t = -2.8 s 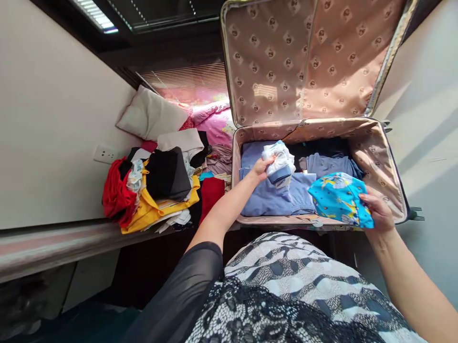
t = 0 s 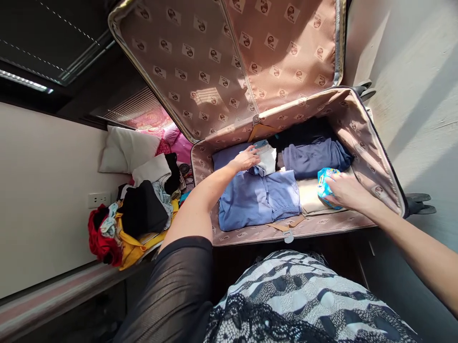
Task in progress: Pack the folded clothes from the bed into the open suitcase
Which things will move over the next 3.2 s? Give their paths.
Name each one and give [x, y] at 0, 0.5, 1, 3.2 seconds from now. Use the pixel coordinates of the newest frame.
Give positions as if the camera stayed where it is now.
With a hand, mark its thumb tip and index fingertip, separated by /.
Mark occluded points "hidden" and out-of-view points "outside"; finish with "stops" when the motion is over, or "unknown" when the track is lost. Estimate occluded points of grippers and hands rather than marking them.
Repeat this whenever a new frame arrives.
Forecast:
light blue and white folded garment: [265, 158] [261, 157] [266, 157] [239, 179]
turquoise patterned cloth: [328, 187] [333, 179] stops
left hand: [255, 161]/[255, 166] [254, 161]/[257, 160] [257, 150]/[255, 140] [87, 239]/[93, 240]
right hand: [319, 195]/[320, 186] [262, 164]/[262, 161] [274, 157]/[277, 152] [192, 228]/[207, 215]

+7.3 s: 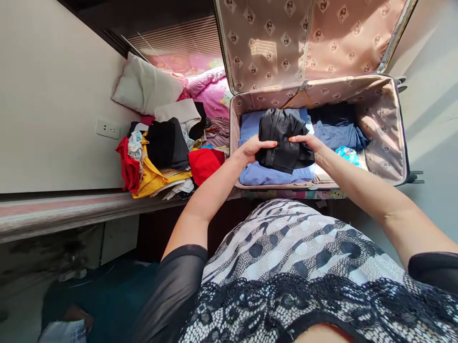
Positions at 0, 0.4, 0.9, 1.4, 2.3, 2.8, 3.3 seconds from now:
turquoise patterned cloth: [348, 156] [348, 156] [348, 156] [358, 154] [418, 161] [353, 134] hidden
black folded garment: [284, 140] [305, 142] [328, 140] [331, 147] [348, 169] [347, 165] [347, 165]
left hand: [281, 138]/[280, 137] [298, 150]/[294, 145] [323, 148]/[322, 139] [321, 155]/[325, 147] [335, 183]/[348, 169] [318, 172]/[322, 166] [274, 178]/[276, 173]
right hand: [288, 141]/[286, 135] [308, 146]/[304, 132] [333, 138]/[333, 138] [367, 152]/[369, 153] [446, 155]/[448, 158] [373, 133]/[370, 127] unknown

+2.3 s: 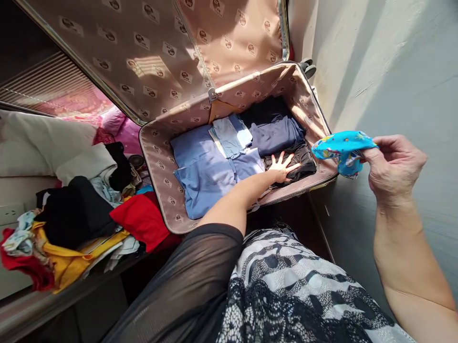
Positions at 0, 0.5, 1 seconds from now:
turquoise patterned cloth: [343, 150] [288, 127] hidden
left hand: [291, 181]/[300, 162] [264, 181]/[268, 172] [213, 210]/[216, 202]
right hand: [359, 144]/[364, 144] [301, 124]/[298, 118] unknown

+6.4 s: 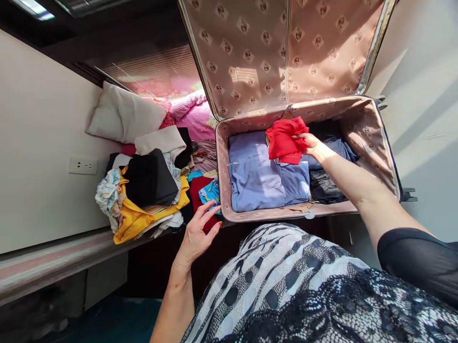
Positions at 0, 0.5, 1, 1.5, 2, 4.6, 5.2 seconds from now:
red folded garment: [287, 139] [288, 142] [300, 160] [297, 173] [296, 162] [293, 190] [293, 190]
second red folded garment: [287, 143] [288, 148] [299, 163] [297, 176] [295, 167] hidden hidden
white and pale blue patterned garment: [109, 191] [109, 191] [109, 191] [109, 191] [109, 191] [82, 203] [33, 238]
left hand: [219, 221]/[221, 208] [241, 221]/[244, 207] [252, 219]/[254, 208] [257, 216]/[260, 205] [271, 173]/[280, 186] [81, 203]/[100, 198] [14, 238]/[34, 223]
right hand: [290, 140]/[290, 135] [298, 154]/[297, 150] [304, 162]/[302, 156] [301, 181]/[299, 175] [299, 178]/[298, 172] [122, 206]/[123, 202] [65, 198]/[84, 195]

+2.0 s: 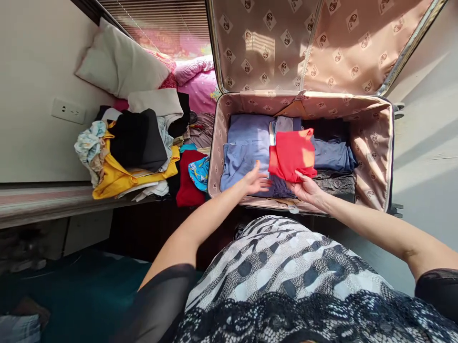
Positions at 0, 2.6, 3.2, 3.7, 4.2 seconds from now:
red folded garment: [293, 155] [283, 183] stops
white and pale blue patterned garment: [90, 142] [56, 150] outside [83, 184] [286, 150]
left hand: [265, 162]/[271, 177] [57, 150]/[79, 150] outside/[0, 160] [160, 212]/[163, 187] [195, 196]/[203, 190]
right hand: [292, 172]/[292, 166] [100, 162]/[102, 158] [33, 138]/[57, 140] [133, 163]/[145, 163] [298, 143]/[288, 136]

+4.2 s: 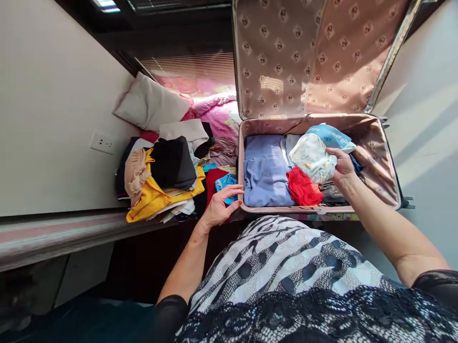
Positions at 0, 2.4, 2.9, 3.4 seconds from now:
white and pale blue patterned garment: [317, 154] [296, 149] stops
left hand: [242, 201]/[246, 196] [171, 200]/[169, 195] [146, 176]/[142, 171] unknown
right hand: [321, 149]/[308, 147] [286, 152]/[287, 143] [229, 161]/[228, 156] [175, 178]/[178, 174]

